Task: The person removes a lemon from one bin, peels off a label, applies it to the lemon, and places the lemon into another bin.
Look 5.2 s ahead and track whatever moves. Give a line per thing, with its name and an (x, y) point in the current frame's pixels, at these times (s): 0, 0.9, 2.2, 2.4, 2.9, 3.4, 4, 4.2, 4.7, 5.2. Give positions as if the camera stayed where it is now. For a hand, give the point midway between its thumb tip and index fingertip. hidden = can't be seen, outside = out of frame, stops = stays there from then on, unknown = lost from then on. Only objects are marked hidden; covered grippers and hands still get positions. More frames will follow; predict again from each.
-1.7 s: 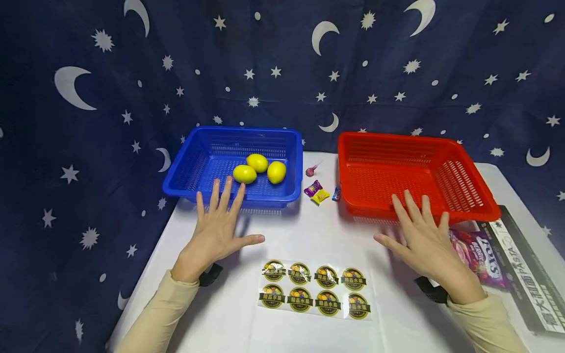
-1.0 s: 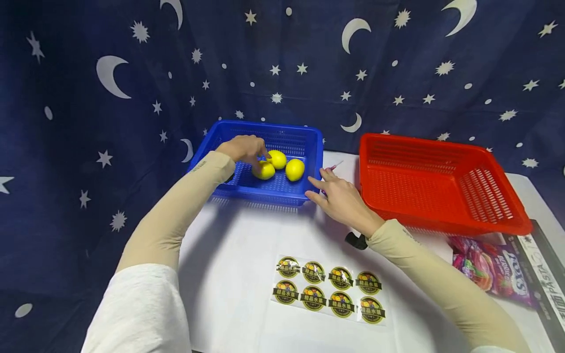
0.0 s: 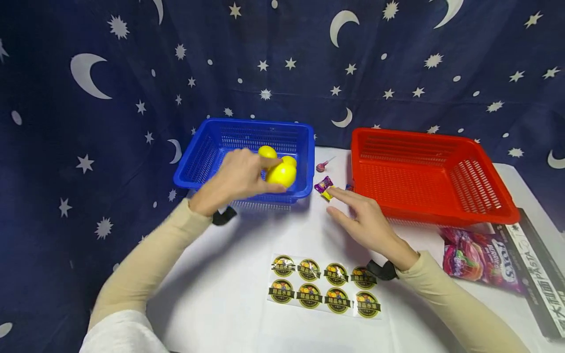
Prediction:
yellow lemon: (282, 176) (320, 231) (317, 231) (317, 231) (317, 232) (317, 233) (316, 232) (317, 232) (390, 190) (373, 172)
round black and gold sticker: (283, 266) (283, 266) (303, 234) (317, 224) (319, 226) (319, 226) (317, 226) (320, 228) (395, 187) (374, 166)
left hand: (286, 178) (321, 230) (304, 236) (319, 220) (322, 220) (322, 223) (317, 227) (318, 228) (359, 204) (370, 196)
right hand: (330, 201) (328, 229) (340, 265) (335, 236) (325, 229) (324, 225) (322, 230) (315, 234) (385, 193) (373, 171)

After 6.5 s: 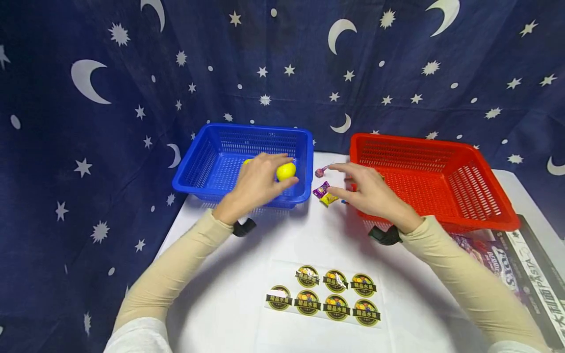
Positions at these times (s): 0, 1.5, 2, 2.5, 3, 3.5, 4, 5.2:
yellow lemon: (249, 166) (263, 160) (312, 235) (321, 240) (338, 243) stops
round black and gold sticker: (307, 277) (307, 277) (307, 277) (307, 277) (307, 277) (309, 281) (330, 248) (338, 235)
left hand: (298, 169) (270, 159) (319, 233) (326, 239) (315, 239) (308, 279) (331, 243) (339, 233)
right hand: (331, 178) (307, 188) (328, 230) (328, 240) (342, 248) (350, 288) (345, 244) (343, 236)

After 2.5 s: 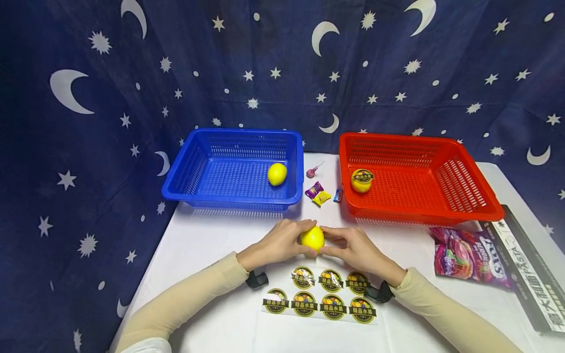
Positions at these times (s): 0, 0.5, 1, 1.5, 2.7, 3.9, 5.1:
yellow lemon: (312, 239) (328, 241) (328, 241) (334, 240) (331, 243) (396, 169) hidden
round black and gold sticker: (303, 277) (303, 277) (303, 282) (323, 247) (330, 234) (396, 161) hidden
left hand: (319, 239) (308, 239) (302, 280) (323, 243) (331, 233) (358, 199) (292, 160)
right hand: (321, 240) (335, 247) (344, 287) (337, 243) (336, 235) (396, 169) (350, 164)

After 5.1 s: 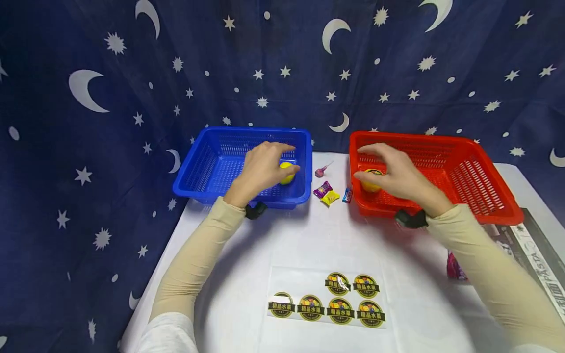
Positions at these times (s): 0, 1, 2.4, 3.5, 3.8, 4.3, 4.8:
yellow lemon: (286, 174) (289, 174) (325, 237) (330, 238) stops
round black and gold sticker: (337, 283) (337, 283) (337, 283) (337, 283) (341, 290) (333, 231) (330, 232)
left hand: (301, 159) (293, 174) (330, 238) (336, 289) (339, 290) (333, 232) (329, 230)
right hand: (360, 164) (303, 197) (332, 237) (357, 286) (356, 287) (339, 240) (333, 238)

